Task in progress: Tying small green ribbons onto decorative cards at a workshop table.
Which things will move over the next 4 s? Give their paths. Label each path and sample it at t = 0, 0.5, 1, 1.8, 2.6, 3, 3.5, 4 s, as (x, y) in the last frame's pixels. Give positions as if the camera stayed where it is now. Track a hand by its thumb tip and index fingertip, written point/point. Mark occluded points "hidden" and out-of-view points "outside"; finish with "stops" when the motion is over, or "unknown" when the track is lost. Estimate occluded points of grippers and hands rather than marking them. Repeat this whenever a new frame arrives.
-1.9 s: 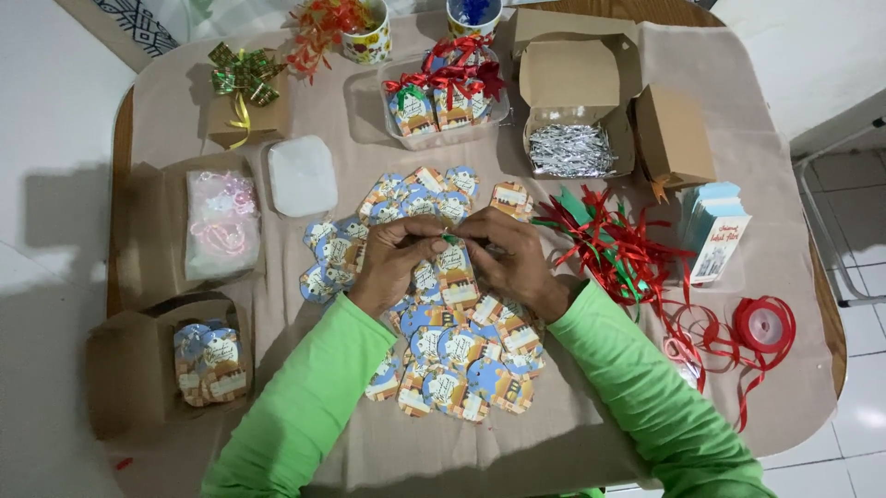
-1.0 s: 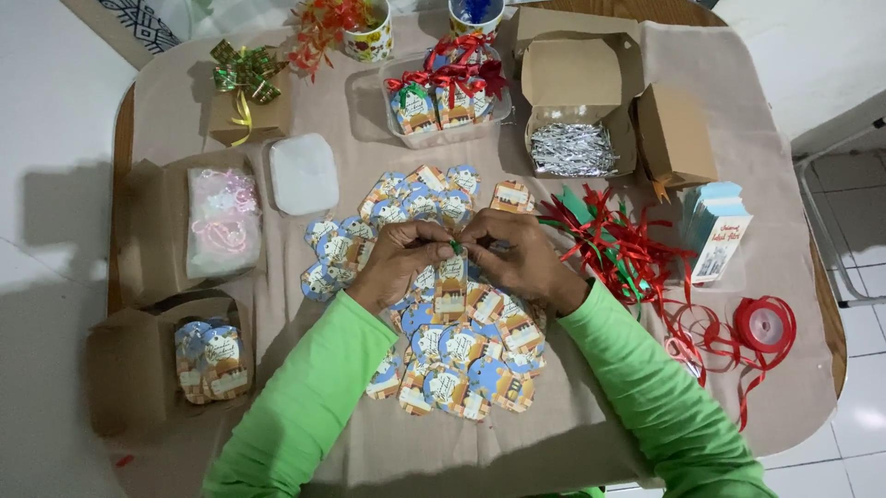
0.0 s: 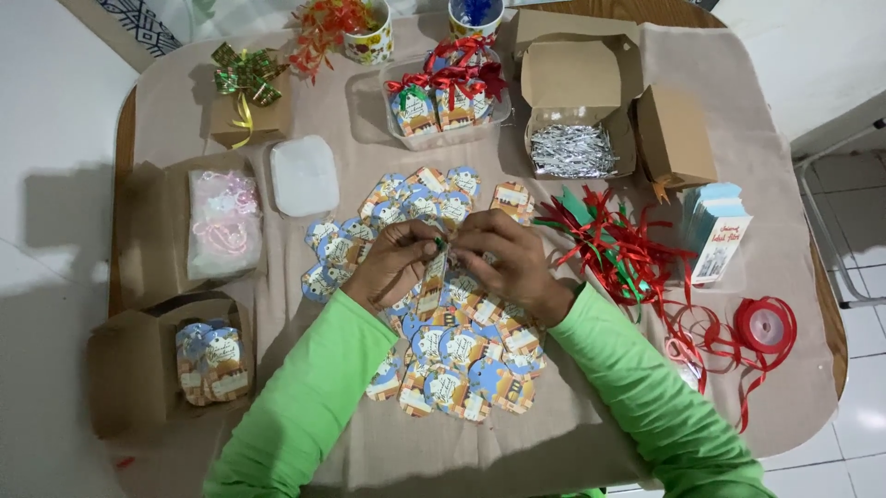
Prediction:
decorative card with green bow: (432, 282) (440, 281) (452, 284) (436, 279) (453, 267) stops
left hand: (437, 241)/(438, 240) (442, 243)/(445, 235) (453, 248)/(454, 237) (437, 236)/(442, 215) (439, 229)/(431, 208) (447, 235)/(446, 219) (452, 232)/(455, 232) (445, 228)/(446, 233)
right hand: (453, 252)/(447, 240) (450, 245)/(448, 244) (462, 247)/(464, 255) (446, 255)/(441, 231) (454, 248)/(446, 236) (454, 239)/(454, 248) (450, 238)/(453, 249) (456, 250)/(451, 241)

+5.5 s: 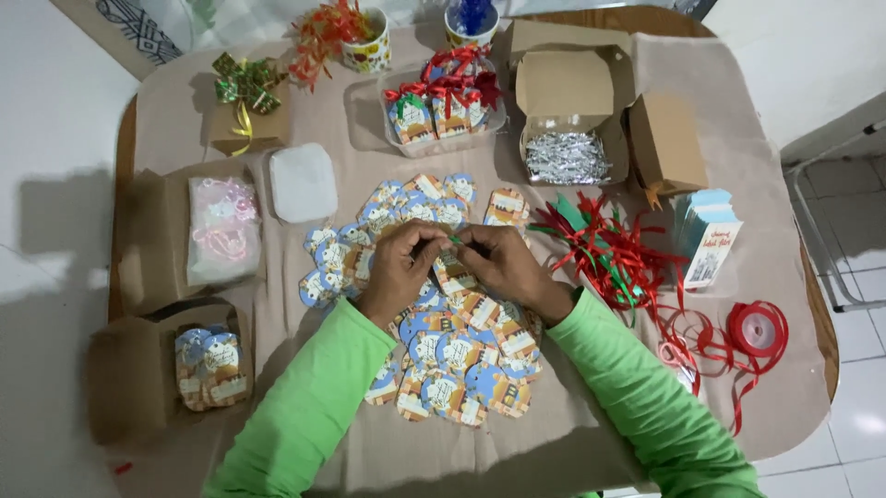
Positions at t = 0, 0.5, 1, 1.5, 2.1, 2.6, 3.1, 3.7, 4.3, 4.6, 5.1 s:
decorative card with green bow: (451, 273) (451, 270) (451, 268) (453, 270) (454, 272) (452, 268) (455, 263) (457, 253) (493, 160) (454, 105) (433, 119)
left hand: (447, 232)/(447, 237) (446, 233)/(446, 237) (445, 231)/(447, 235) (441, 234)/(445, 227) (442, 235)/(445, 237) (441, 237)/(443, 239) (439, 234)/(443, 236) (419, 219)/(434, 210) stops
right hand: (456, 248)/(453, 255) (454, 244)/(455, 256) (452, 243)/(451, 252) (454, 238)/(452, 249) (450, 244)/(450, 251) (456, 238)/(453, 249) (459, 242)/(457, 246) (467, 233)/(464, 234) (509, 149)/(517, 151) (481, 92)/(483, 86) (451, 116)/(447, 115)

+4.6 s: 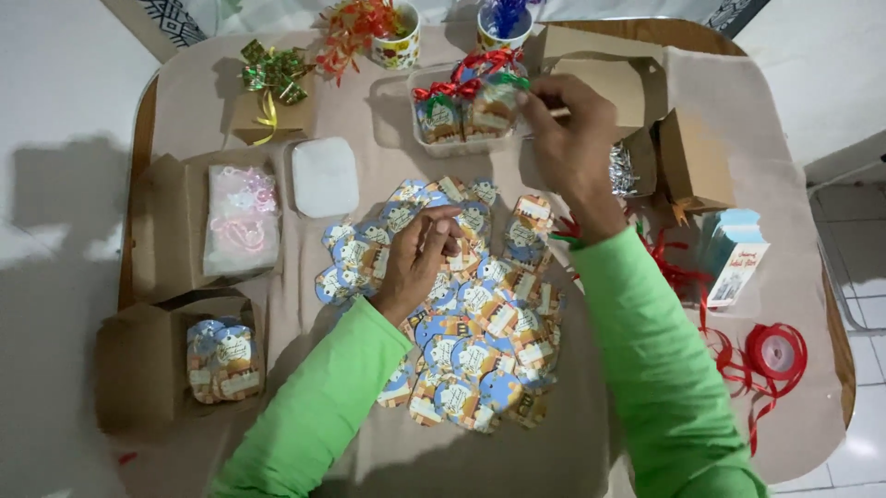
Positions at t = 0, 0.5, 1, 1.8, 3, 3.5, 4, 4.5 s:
decorative card with green bow: (491, 108) (466, 120) (467, 120) (467, 119) (436, 48) (432, 61) stops
right hand: (522, 95)/(523, 90) (486, 118)/(480, 117) (494, 110)/(487, 121) (502, 102)/(482, 113) (463, 24)/(461, 18) (458, 44)/(450, 33) (453, 41)/(451, 32) (459, 45)/(463, 51)

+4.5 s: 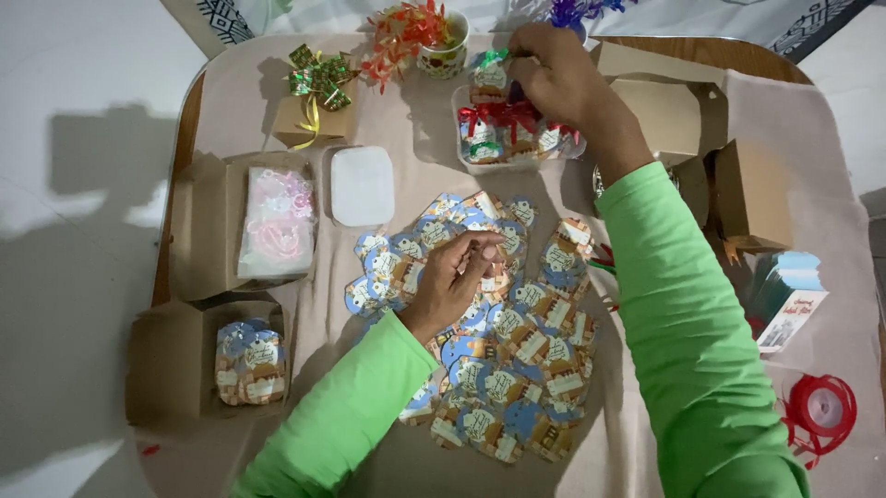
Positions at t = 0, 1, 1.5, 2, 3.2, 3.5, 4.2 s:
left hand: (490, 251)/(503, 239) (490, 249)/(504, 240) (490, 252)/(503, 240) (491, 250)/(503, 241) (490, 250)/(502, 240) (494, 251)/(505, 241) (503, 258)/(509, 272)
right hand: (516, 63)/(519, 68) (507, 68)/(504, 62) (504, 62)/(503, 55) (496, 69)/(493, 63) (554, 70)/(534, 36) (603, 84)/(583, 98) (655, 275)/(646, 266)

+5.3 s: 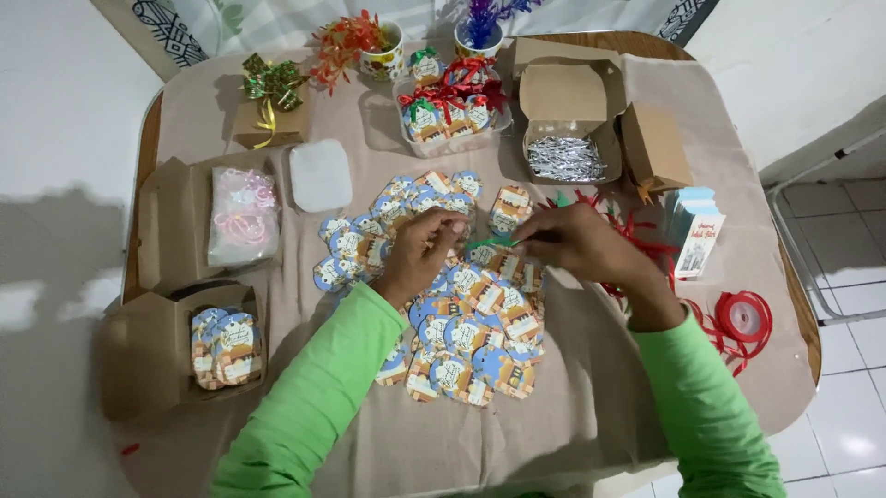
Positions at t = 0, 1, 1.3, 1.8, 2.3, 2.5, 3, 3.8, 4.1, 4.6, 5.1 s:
small green ribbon: (490, 242) (470, 229) (470, 229) (462, 236) (453, 237) (457, 239) (447, 249) (461, 221) (465, 221) (462, 223) (456, 210)
left hand: (455, 221)/(470, 218) (467, 244)/(471, 228) (466, 239)/(469, 232) (452, 235)/(462, 234) (448, 228)/(456, 234) (453, 233)/(460, 238) (446, 244)/(451, 246) (452, 218)/(457, 213) (454, 216)/(458, 214) (453, 221)/(457, 219) (445, 209)/(447, 208)
right hand: (522, 248)/(513, 240) (479, 226)/(470, 220) (479, 215)/(483, 219) (474, 240)/(469, 237) (465, 235)/(462, 234) (468, 226)/(466, 227) (464, 249)/(457, 246) (468, 227)/(467, 226) (473, 232)/(472, 224) (471, 227)/(473, 223) (464, 219)/(457, 207)

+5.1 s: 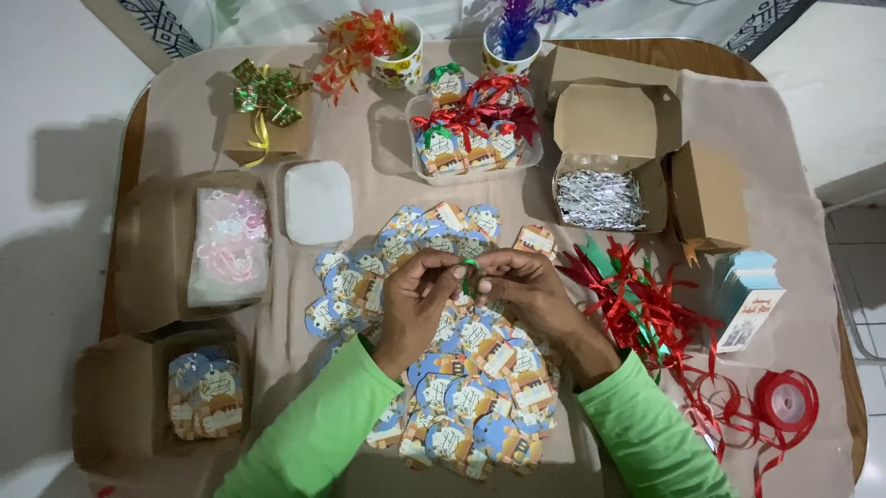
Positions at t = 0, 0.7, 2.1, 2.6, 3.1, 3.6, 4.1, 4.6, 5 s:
small green ribbon: (469, 270) (469, 273) (477, 266) (475, 276) (469, 276) (472, 282) (471, 282) (474, 284) (478, 287)
left hand: (456, 268)/(459, 265) (455, 267)/(459, 263) (472, 276)/(475, 272) (471, 278)/(475, 272) (466, 277)/(468, 274) (471, 283)/(472, 279) (476, 281)/(473, 278) (477, 293)/(475, 252) (473, 286)/(476, 271)
right hand: (477, 283)/(470, 268) (471, 288)/(474, 283) (480, 282)/(483, 248) (480, 278)/(483, 255) (486, 279)/(478, 260) (480, 274)/(477, 277) (476, 277)/(481, 278) (477, 279)/(484, 260) (481, 275)/(486, 260)

